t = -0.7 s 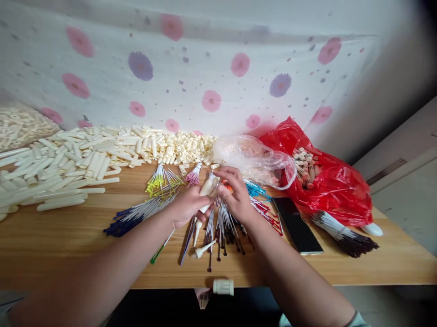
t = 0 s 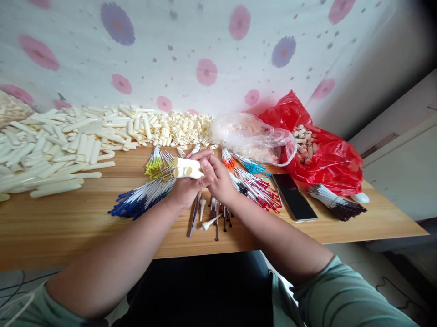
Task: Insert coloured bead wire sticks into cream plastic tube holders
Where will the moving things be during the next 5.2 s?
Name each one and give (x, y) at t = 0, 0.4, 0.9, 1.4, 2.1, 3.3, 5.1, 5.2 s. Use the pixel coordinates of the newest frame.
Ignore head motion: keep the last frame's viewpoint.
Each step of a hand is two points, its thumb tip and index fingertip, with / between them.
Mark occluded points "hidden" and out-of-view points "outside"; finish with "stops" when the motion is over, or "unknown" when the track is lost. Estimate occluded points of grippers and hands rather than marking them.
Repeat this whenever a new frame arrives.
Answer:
cream plastic tube: (189, 173) (154, 149) (162, 145) (173, 148) (181, 152) (182, 154) (200, 160) (204, 161)
cream plastic tube: (187, 163) (143, 146) (157, 143) (169, 143) (177, 147) (177, 151) (187, 159) (190, 160)
small cream slotted cap: hidden hidden hidden hidden (235, 149) (232, 282) hidden (253, 256)
left hand: (214, 176)/(211, 155) (172, 142)/(166, 144) (180, 155)/(172, 144) (189, 158)/(182, 148) (197, 161)/(189, 151) (197, 162)/(189, 152) (203, 167)/(197, 164) (206, 170)/(198, 165)
right hand: (201, 162)/(195, 166) (222, 152)/(215, 151) (189, 146)/(190, 144) unknown

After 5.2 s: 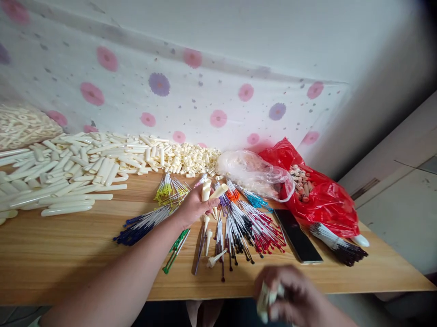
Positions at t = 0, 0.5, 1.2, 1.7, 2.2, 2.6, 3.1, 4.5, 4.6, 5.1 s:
cream plastic tube: (206, 191) (205, 198) (207, 199) stops
small cream slotted cap: (266, 298) (235, 186) (234, 190) (233, 194) (231, 193) (233, 193) (231, 195) (231, 193) stops
left hand: (220, 200)/(212, 196) (218, 202)/(213, 199) (217, 203)/(211, 199) stops
right hand: (263, 291)/(259, 285) (234, 190)/(234, 183) (236, 192)/(233, 188) (234, 190)/(236, 201) (234, 192)/(231, 193) (232, 195)/(231, 194) (232, 192)/(233, 200) (233, 188)/(234, 199) (234, 190)/(233, 195) (234, 191)/(231, 194)

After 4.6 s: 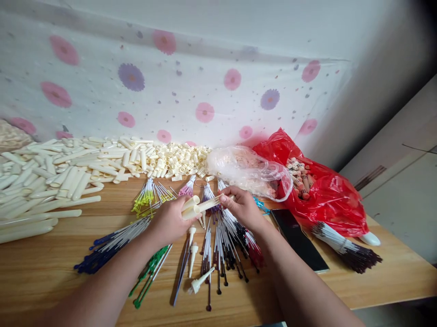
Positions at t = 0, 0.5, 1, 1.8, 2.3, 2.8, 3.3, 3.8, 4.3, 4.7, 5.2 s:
cream plastic tube: (206, 205) (206, 206) (204, 205) (209, 198) (250, 169) (246, 169) stops
cream plastic tube: (191, 212) (192, 211) (194, 213) (194, 211) (198, 203) (201, 207) (197, 204) (199, 206) stops
small cream slotted cap: (219, 199) (220, 198) (216, 199) (223, 193) (261, 173) hidden hidden hidden hidden hidden hidden
small cream slotted cap: hidden hidden hidden hidden hidden (212, 212) (209, 209) (212, 201) stops
left hand: (198, 213)/(195, 201) (199, 213)/(195, 201) (198, 213)/(194, 203) (196, 207)/(193, 202) (204, 210)/(202, 201) (206, 211)/(209, 202) (204, 210)/(203, 203) (204, 209)/(203, 209) (202, 212)/(202, 205) stops
right hand: (219, 196)/(220, 201) (219, 198)/(218, 200) (220, 193)/(221, 202) (229, 188)/(227, 191) (263, 174)/(270, 164) (207, 222)/(207, 183) (206, 217)/(207, 202) (216, 205)/(212, 195) (214, 201)/(222, 213) (214, 202)/(220, 213) (212, 205)/(216, 207)

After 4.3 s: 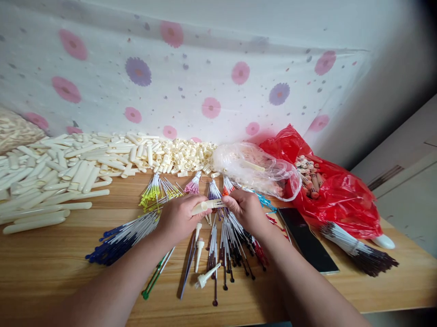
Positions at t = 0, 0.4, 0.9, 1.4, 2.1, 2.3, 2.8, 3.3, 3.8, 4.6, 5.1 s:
cream plastic tube: (207, 205) (206, 204) (207, 203) (206, 203) (206, 203) (206, 204) (205, 204) (208, 202) (208, 204) (212, 202) (220, 219)
right hand: (221, 198)/(229, 211) (221, 199)/(227, 211) (219, 202)/(222, 204) (221, 199)/(222, 204) (219, 200)/(223, 208) (220, 199)/(222, 205) (219, 196)/(223, 210) (218, 200)/(219, 206) (217, 202)/(219, 205) (219, 203)/(219, 198) (227, 208)/(232, 222)

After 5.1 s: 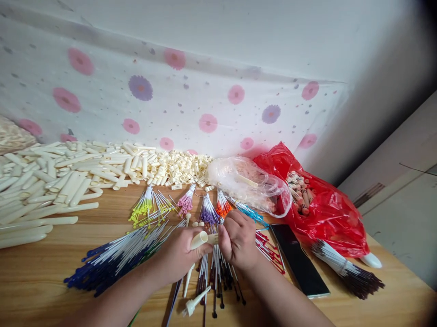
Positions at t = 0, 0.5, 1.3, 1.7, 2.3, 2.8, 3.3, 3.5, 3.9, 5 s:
cream plastic tube: (212, 239) (258, 168) hidden hidden hidden hidden hidden hidden hidden hidden
cream plastic tube: (189, 222) (189, 221) (186, 210) (202, 223) (203, 224) (212, 236) (216, 247) (215, 247) (216, 244) (206, 226)
small cream slotted cap: hidden hidden (205, 188) (213, 219) (211, 221) (223, 233) (224, 246) (222, 247) (223, 243) (213, 222)
right hand: (220, 228)/(225, 242) (271, 170)/(272, 174) (205, 190)/(203, 183) (210, 222)/(210, 220) (209, 222)/(209, 224) (222, 211)/(215, 216) (221, 213)/(210, 208) (217, 217)/(207, 210) (219, 214)/(209, 208) (212, 218)/(217, 227)

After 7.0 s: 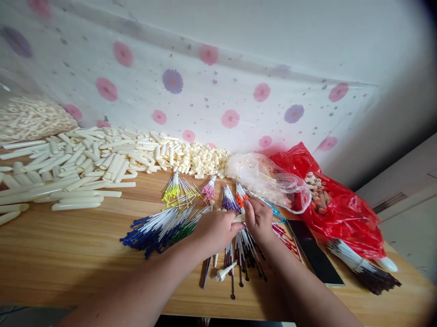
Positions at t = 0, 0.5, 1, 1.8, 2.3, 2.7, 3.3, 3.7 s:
cream plastic tube: (238, 218) (175, 173) (189, 179) (210, 187) (227, 204) (227, 212) (228, 213) (235, 200)
small cream slotted cap: hidden hidden hidden (211, 175) (230, 204) (231, 214) (233, 216) (242, 201)
yellow bead wire stick: hidden (194, 189) (200, 184) (222, 204) (290, 209) (266, 218) (262, 217) (251, 202)
left hand: (244, 223)/(235, 226) (178, 166)/(182, 178) unknown
right hand: (246, 202)/(249, 218) (196, 195)/(200, 194) (206, 191)/(205, 194) (227, 210)/(220, 206) (301, 217)/(306, 210) (272, 226)/(274, 222) (263, 222)/(263, 217) (251, 203)/(246, 200)

